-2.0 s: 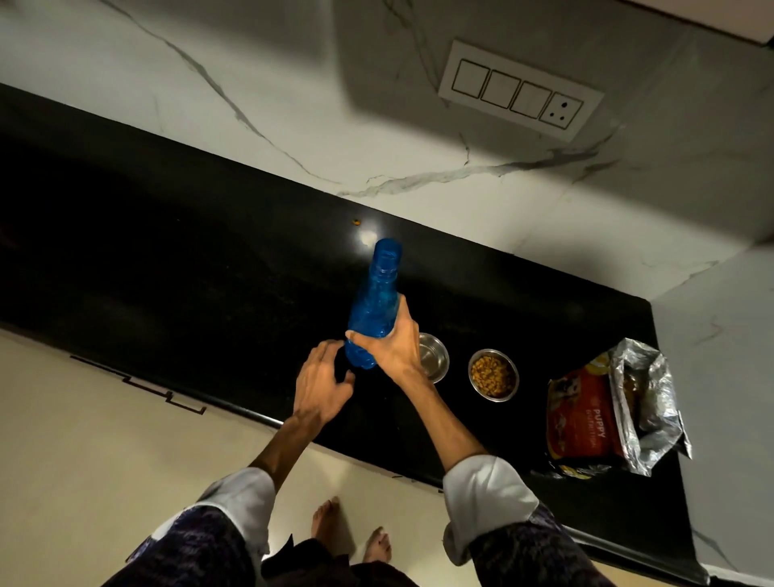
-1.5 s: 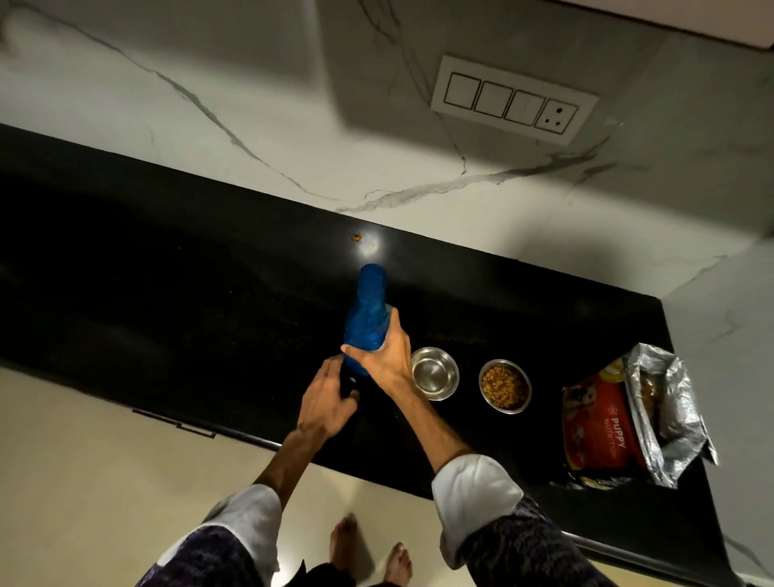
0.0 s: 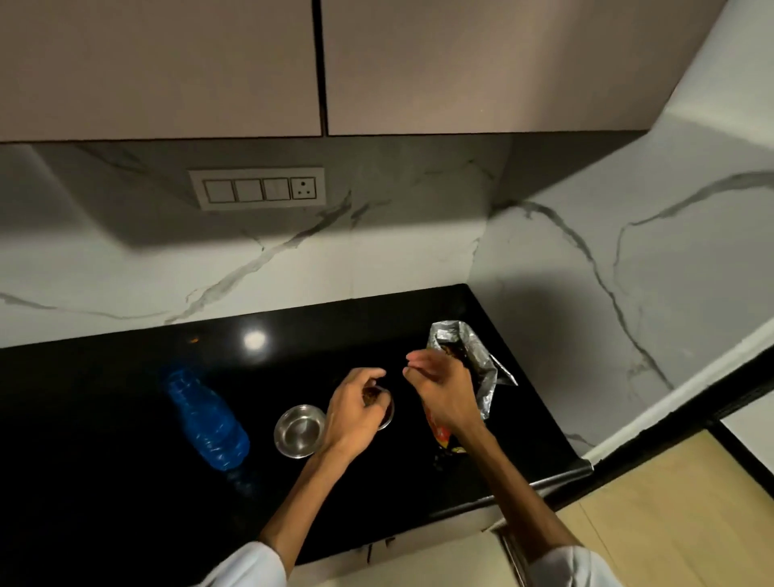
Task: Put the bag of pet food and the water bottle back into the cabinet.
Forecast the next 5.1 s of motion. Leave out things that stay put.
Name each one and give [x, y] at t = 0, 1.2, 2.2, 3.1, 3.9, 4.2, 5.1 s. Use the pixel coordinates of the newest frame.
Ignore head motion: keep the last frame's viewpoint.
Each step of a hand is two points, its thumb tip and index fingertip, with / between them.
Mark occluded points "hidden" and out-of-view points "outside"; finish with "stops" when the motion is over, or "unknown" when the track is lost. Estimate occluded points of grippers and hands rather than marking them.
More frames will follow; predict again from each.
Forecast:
taupe cabinet door: [502, 67] [502, 67] outside outside outside outside outside
left hand: [385, 396]/[387, 375] [354, 152]/[375, 150] [388, 151]/[442, 185] [650, 265]/[702, 294] outside outside outside
right hand: [408, 373]/[408, 362] [421, 120]/[414, 138] [455, 152]/[429, 165] outside outside outside outside

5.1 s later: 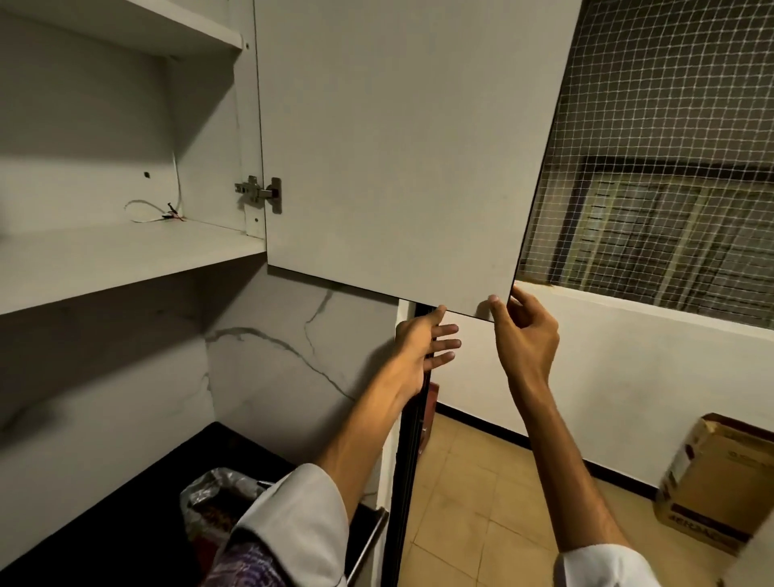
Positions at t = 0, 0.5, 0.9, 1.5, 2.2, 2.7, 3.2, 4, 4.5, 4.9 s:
red and black puppy food bag: [215, 518] [215, 518] [215, 518] [215, 518] [215, 518] [228, 513] [219, 520] [170, 450] [154, 321] [143, 214]
taupe cabinet door: [405, 151] [293, 273] stops
left hand: [442, 308]/[447, 314] [368, 364]/[379, 368] [280, 442]/[294, 446] [156, 574]/[167, 571] [186, 569]/[195, 577] [197, 542]/[222, 548] [182, 544]/[217, 540] [129, 437]/[183, 437] [102, 299]/[148, 304] [81, 181]/[149, 209]
right hand: [496, 295]/[508, 282] [415, 382]/[412, 371] [333, 459]/[327, 453] [296, 515]/[285, 520] [270, 516]/[260, 522] [256, 514]/[244, 529] [246, 516]/[233, 539] [227, 416]/[197, 433] [238, 297]/[203, 306] [206, 191]/[159, 204]

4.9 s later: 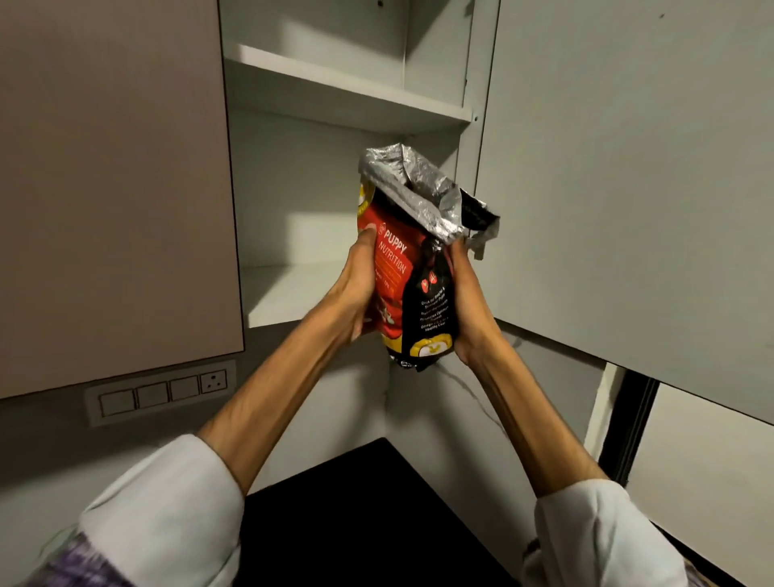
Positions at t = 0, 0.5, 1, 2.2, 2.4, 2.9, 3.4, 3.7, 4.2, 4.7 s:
red and black puppy food bag: [414, 258] [402, 217] [370, 221] [372, 225] [373, 222] [365, 226] stops
taupe cabinet door: [631, 194] [631, 194] [631, 194] [631, 194] [631, 194] [631, 194] [631, 194] [631, 194] [655, 183] [649, 181]
left hand: [373, 232]/[404, 251] [369, 190]/[402, 216] [340, 194]/[352, 214] [359, 210]/[368, 225] [374, 217]/[383, 228] [400, 255]/[406, 260] [496, 292]/[501, 304] [581, 310]/[583, 330] [637, 346]/[644, 371] [648, 351]/[649, 374]
right hand: [449, 240]/[411, 248] [427, 193]/[392, 206] [390, 194]/[362, 212] [407, 212]/[396, 223] [413, 218]/[400, 230] [434, 248]/[413, 264] [541, 288]/[512, 296] [663, 306]/[632, 306] outside outside

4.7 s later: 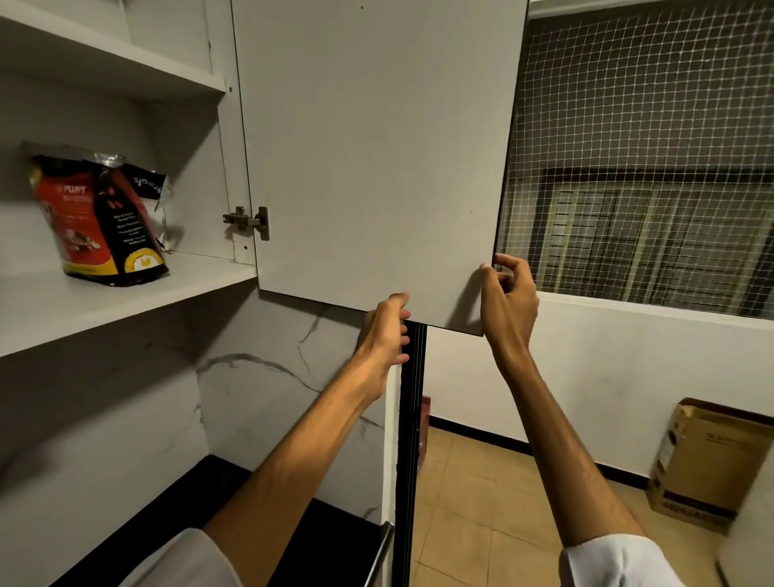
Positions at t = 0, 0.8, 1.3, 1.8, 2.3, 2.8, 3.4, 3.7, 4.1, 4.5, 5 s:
taupe cabinet door: [375, 157] [307, 176] [195, 166] [135, 149] [101, 141] [91, 145] stops
left hand: [405, 296]/[411, 314] [289, 306]/[303, 309] [150, 332]/[193, 342] [60, 370]/[114, 353] outside/[35, 385] outside outside outside outside outside outside
right hand: [491, 266]/[496, 257] [323, 287]/[342, 283] [104, 304]/[170, 287] [3, 319]/[71, 284] outside/[9, 276] outside outside outside outside outside outside

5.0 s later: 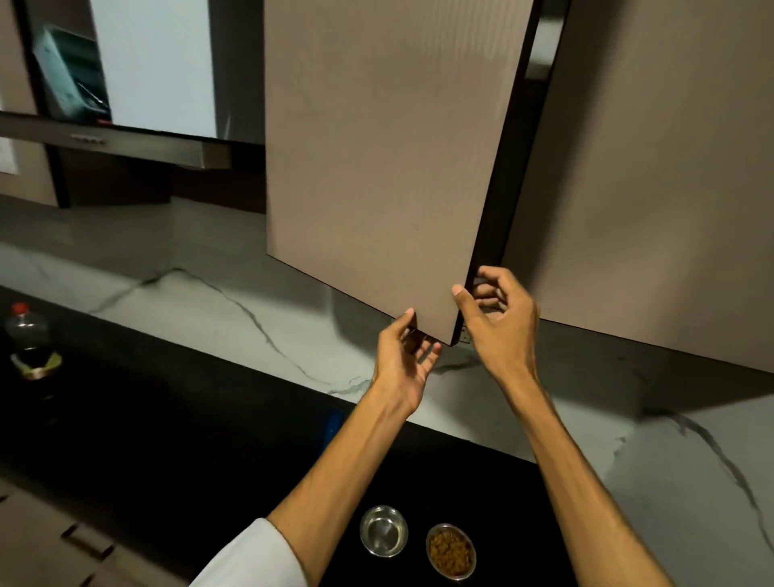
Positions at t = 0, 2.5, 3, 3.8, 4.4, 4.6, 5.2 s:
blue plastic water bottle: [333, 430] [333, 430] [333, 430] [333, 430] [327, 468] [329, 467] [331, 436]
taupe cabinet door: [387, 157] hidden [208, 228] stops
right hand: [458, 287]/[474, 271] [68, 301]/[52, 256] [207, 326]/[202, 294] [339, 425]/[345, 403] [303, 503]/[334, 468] [308, 498]/[335, 470] [311, 467]/[337, 446]

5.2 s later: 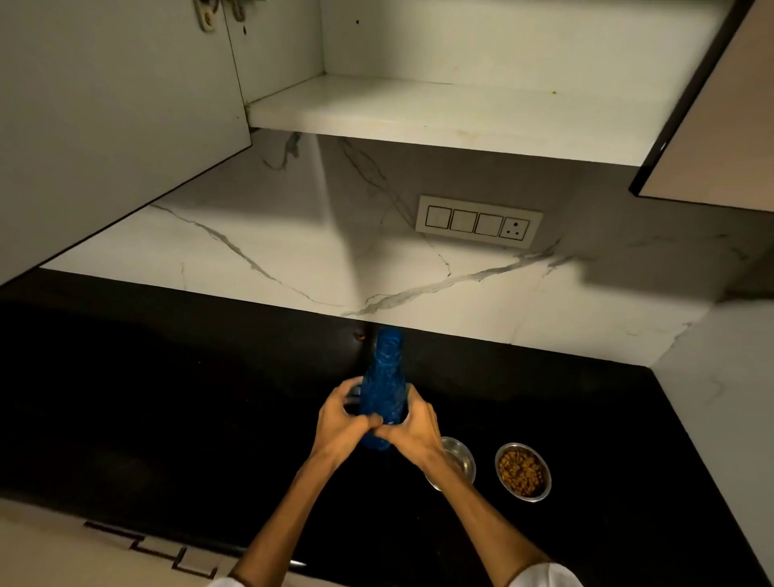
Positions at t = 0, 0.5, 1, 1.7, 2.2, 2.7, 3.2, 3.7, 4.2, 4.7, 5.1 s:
blue plastic water bottle: [383, 389] [394, 314] [410, 174] outside outside outside outside outside stops
left hand: [376, 425]/[372, 385] [386, 351]/[370, 309] [400, 209]/[383, 165] outside outside outside outside [352, 4]/[369, 12] [325, 121]/[349, 124] [191, 305]/[233, 292] outside
right hand: [369, 430]/[389, 395] [375, 358]/[400, 320] [383, 238]/[412, 199] outside outside outside [390, 7]/outside [419, 30]/[426, 19] [370, 142]/[368, 122] [246, 252]/[238, 229] outside

